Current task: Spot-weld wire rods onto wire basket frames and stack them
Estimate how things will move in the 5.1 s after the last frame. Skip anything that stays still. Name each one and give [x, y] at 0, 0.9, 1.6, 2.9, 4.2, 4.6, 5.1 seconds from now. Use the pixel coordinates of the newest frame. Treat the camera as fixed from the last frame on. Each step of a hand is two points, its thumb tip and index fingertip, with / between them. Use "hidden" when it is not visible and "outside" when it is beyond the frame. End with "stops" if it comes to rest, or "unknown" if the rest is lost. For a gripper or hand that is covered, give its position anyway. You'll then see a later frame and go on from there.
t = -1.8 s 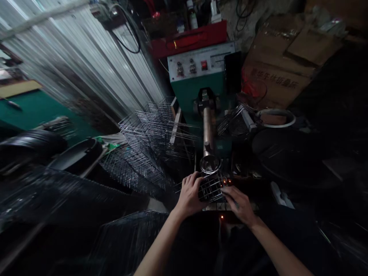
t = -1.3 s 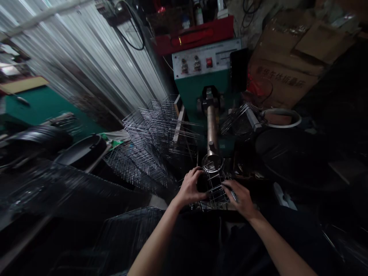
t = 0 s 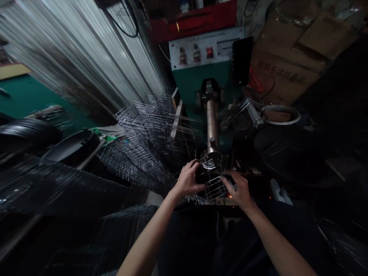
small wire basket frame: [212, 183] [210, 174] [206, 169] [242, 187] [235, 180] [230, 174] [228, 168]
bunch of short wire rods: [230, 182] [229, 169] [253, 193] [232, 196] [231, 188] [225, 179] [227, 171]
left hand: [206, 185]/[204, 166] [205, 175]/[201, 156] [194, 188]/[182, 166] [228, 200]/[220, 179] [225, 188]/[216, 172] [221, 179]/[212, 165] [218, 172]/[210, 158]
right hand: [223, 178]/[221, 175] [221, 167]/[221, 165] [246, 188]/[249, 188] [235, 201]/[222, 196] [228, 185]/[218, 184] [223, 177]/[216, 175] [223, 168]/[222, 169]

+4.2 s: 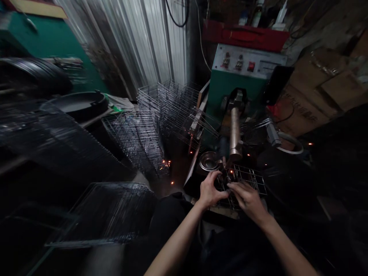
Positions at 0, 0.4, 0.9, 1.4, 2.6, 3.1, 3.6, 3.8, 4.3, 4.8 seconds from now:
small wire basket frame: [240, 186] [237, 180] [235, 174] [232, 171] [221, 194] [242, 190] [243, 187] [243, 185] [242, 183] [235, 179]
bunch of short wire rods: [237, 192] [233, 182] [235, 176] [235, 175] [248, 220] [234, 199] [238, 200] [237, 197] [240, 196] [238, 187]
left hand: [227, 191]/[223, 174] [225, 182]/[221, 167] [224, 175]/[220, 159] [224, 173]/[219, 157] [200, 208]/[196, 175] [225, 202]/[223, 181] [229, 197]/[224, 177] [229, 194]/[224, 175] [229, 191]/[224, 173] [227, 182]/[222, 166]
right hand: [234, 189]/[225, 185] [231, 180]/[225, 176] [232, 173]/[229, 173] [231, 170]/[228, 171] [241, 223]/[232, 219] [235, 204]/[224, 194] [235, 197]/[225, 190] [235, 193]/[225, 188] [235, 189]/[228, 185] [232, 179]/[229, 176]

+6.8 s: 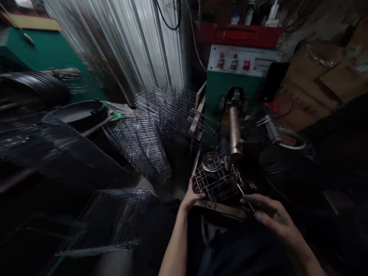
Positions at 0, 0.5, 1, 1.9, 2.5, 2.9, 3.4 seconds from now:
small wire basket frame: [217, 179] [237, 196] [248, 189] [245, 186] [243, 179] [239, 174] [237, 171]
bunch of short wire rods: [248, 202] [231, 205] [240, 204] [242, 196] [239, 182] [241, 173] [239, 171]
left hand: [205, 196]/[197, 175] [220, 208]/[214, 176] [231, 200]/[223, 170] [231, 194]/[223, 168] [230, 184]/[222, 162] [227, 179]/[219, 157] [227, 175]/[219, 155]
right hand: [256, 213]/[246, 198] [228, 206]/[221, 200] [239, 200]/[227, 192] [238, 192]/[229, 185] [235, 179]/[233, 174] [235, 172]/[234, 167] [234, 169]/[234, 164]

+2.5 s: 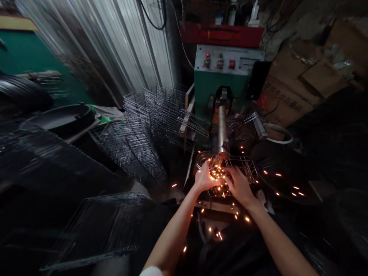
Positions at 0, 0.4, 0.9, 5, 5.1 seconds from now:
small wire basket frame: [233, 176] [229, 171] [228, 168] hidden [223, 198]
bunch of short wire rods: [229, 179] [231, 170] [229, 168] [269, 198] [265, 198]
left hand: [222, 182]/[213, 161] [219, 176]/[210, 156] [219, 173]/[210, 154] unknown
right hand: [225, 176]/[223, 171] [225, 169]/[224, 164] [225, 166]/[225, 161] [272, 199]/[262, 192] [268, 204]/[254, 192]

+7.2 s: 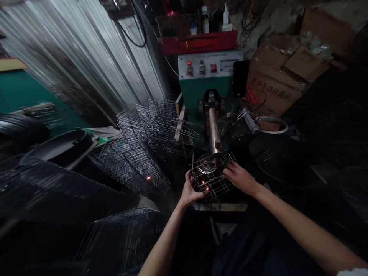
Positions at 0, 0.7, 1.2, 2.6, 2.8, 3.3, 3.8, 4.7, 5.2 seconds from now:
small wire basket frame: [214, 178] [211, 169] hidden [224, 189] [224, 190] [222, 183] [218, 177] [214, 169] [222, 207]
bunch of short wire rods: hidden hidden hidden hidden hidden hidden hidden [275, 192] [234, 205]
left hand: [207, 191]/[193, 170] [203, 185]/[190, 163] unknown
right hand: [224, 174]/[223, 174] [228, 167]/[226, 169] [253, 193]/[255, 189] [233, 195]/[222, 191] [233, 195]/[222, 190] [230, 186]/[220, 183] [226, 171]/[225, 171] [273, 185]/[272, 182] [227, 205]/[224, 205]

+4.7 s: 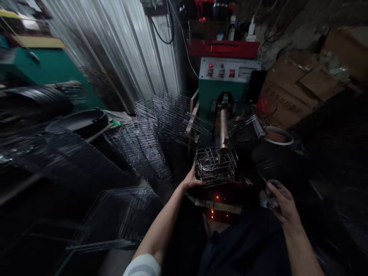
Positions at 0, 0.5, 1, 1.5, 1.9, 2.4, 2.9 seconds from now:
small wire basket frame: [216, 166] [219, 199] [222, 185] [222, 182] [220, 178] [219, 173] [219, 168]
bunch of short wire rods: [270, 193] [230, 198] hidden hidden hidden hidden hidden
left hand: [206, 185]/[198, 163] [213, 202]/[213, 169] [216, 193]/[215, 163] [218, 188]/[214, 160] [218, 181]/[214, 156] [217, 174]/[213, 148] [215, 172]/[214, 146]
right hand: [270, 186]/[268, 185] [224, 198]/[222, 198] [229, 192]/[220, 185] [227, 186]/[219, 181] [227, 180]/[220, 176] [225, 170]/[228, 166] [225, 169]/[228, 167]

